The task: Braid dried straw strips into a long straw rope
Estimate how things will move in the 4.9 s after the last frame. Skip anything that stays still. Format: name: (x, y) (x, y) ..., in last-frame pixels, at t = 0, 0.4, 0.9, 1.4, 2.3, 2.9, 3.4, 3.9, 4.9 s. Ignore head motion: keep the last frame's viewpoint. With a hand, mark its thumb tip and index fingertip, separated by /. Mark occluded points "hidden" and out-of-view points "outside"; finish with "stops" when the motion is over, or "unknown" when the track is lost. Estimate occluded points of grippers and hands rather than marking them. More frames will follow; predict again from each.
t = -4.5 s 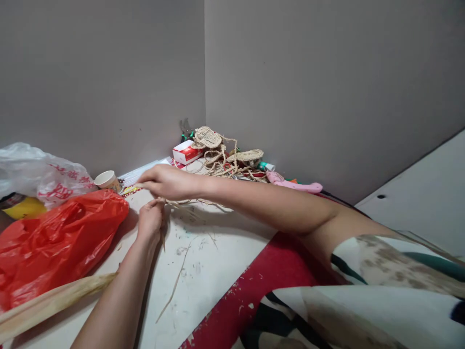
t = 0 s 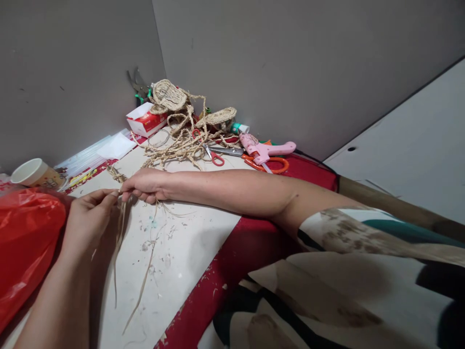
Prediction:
left hand: (122, 195)/(121, 196) (128, 196)/(127, 204) (126, 191)/(128, 194) (134, 193)/(129, 201) (134, 193)/(128, 202) (131, 194)/(122, 204) (134, 192)/(126, 201) (126, 198)/(126, 207) (134, 194)/(133, 202)
right hand: (122, 191)/(124, 199) (121, 192)/(131, 188) (122, 192)/(128, 192) (136, 196)/(141, 198) (133, 192)/(138, 196) (133, 216)/(137, 219) (124, 189)/(137, 199) (131, 192)/(136, 197) (132, 199)/(139, 198)

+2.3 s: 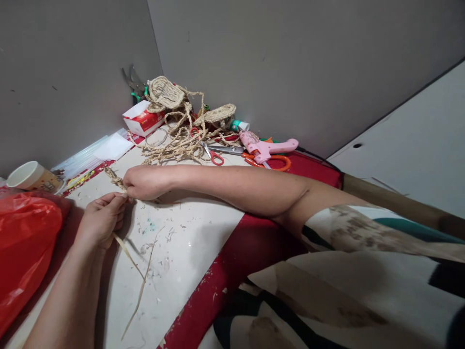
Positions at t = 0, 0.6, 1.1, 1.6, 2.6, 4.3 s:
braided straw rope: (117, 181) (119, 182) (118, 180) (119, 181) (117, 182) (102, 185)
left hand: (132, 195)/(125, 204) (128, 196)/(119, 207) (131, 195)/(123, 203) (124, 200)/(123, 209) (131, 196)/(130, 204) (124, 191)/(129, 191)
right hand: (130, 194)/(136, 198) (130, 219)/(135, 222) (121, 192)/(134, 201) (128, 195)/(133, 199) (129, 201)/(136, 200) (134, 227)/(137, 221)

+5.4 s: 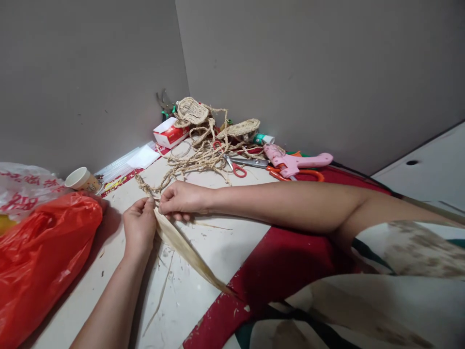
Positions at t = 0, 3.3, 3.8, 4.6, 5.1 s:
wide dried straw strip: (189, 254) outside hidden hidden hidden
right hand: (160, 214)/(166, 216) (112, 201)/(121, 209) (156, 196)/(158, 196) (160, 197)/(162, 196) (163, 197)/(168, 201)

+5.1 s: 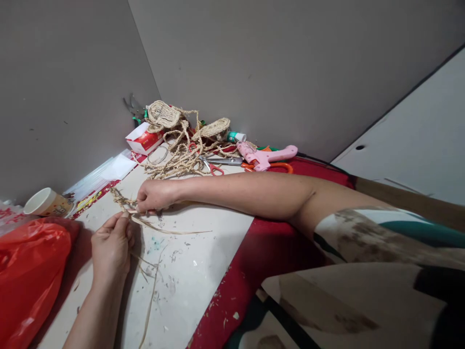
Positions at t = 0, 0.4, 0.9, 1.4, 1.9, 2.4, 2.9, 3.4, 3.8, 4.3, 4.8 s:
left hand: (135, 212)/(132, 218) (137, 213)/(131, 222) (131, 215)/(130, 217) (134, 215)/(128, 212) (137, 220)/(136, 219) (145, 227)/(140, 225) (133, 214)/(135, 220) (142, 217)/(137, 226) (141, 218)/(136, 226) (138, 215)/(129, 231) (141, 217)/(137, 225)
right hand: (140, 212)/(146, 215) (132, 219)/(137, 221) (126, 201)/(135, 208) (121, 221)/(135, 224) (132, 218)/(139, 221) (132, 221)/(144, 210) (131, 218)/(134, 221) (145, 217)/(147, 221) (141, 214)/(146, 219) (144, 236)/(145, 239) (132, 203)/(141, 212)

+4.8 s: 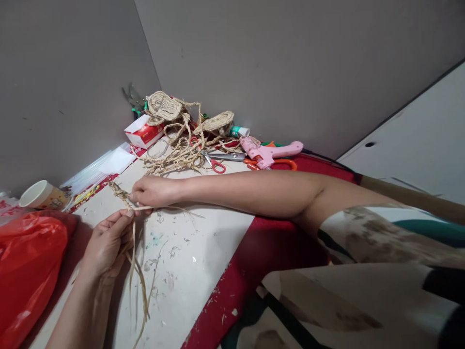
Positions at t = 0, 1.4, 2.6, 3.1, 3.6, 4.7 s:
braided straw rope: (124, 196) (125, 196) (128, 206) (121, 205) (113, 204) (126, 197)
wide dried straw strip: hidden hidden outside outside (159, 308) (167, 295)
left hand: (139, 212)/(135, 219) (124, 213)/(128, 216) (134, 208)/(138, 210) unknown
right hand: (130, 197)/(139, 206) (132, 217)/(138, 218) (110, 213)/(107, 217) outside (118, 249)/(124, 238) (147, 234)/(150, 235)

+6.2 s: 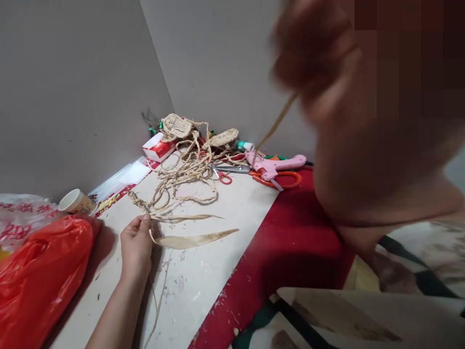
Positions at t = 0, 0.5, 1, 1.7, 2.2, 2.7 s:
wide dried straw strip: hidden (177, 261) (89, 320) stops

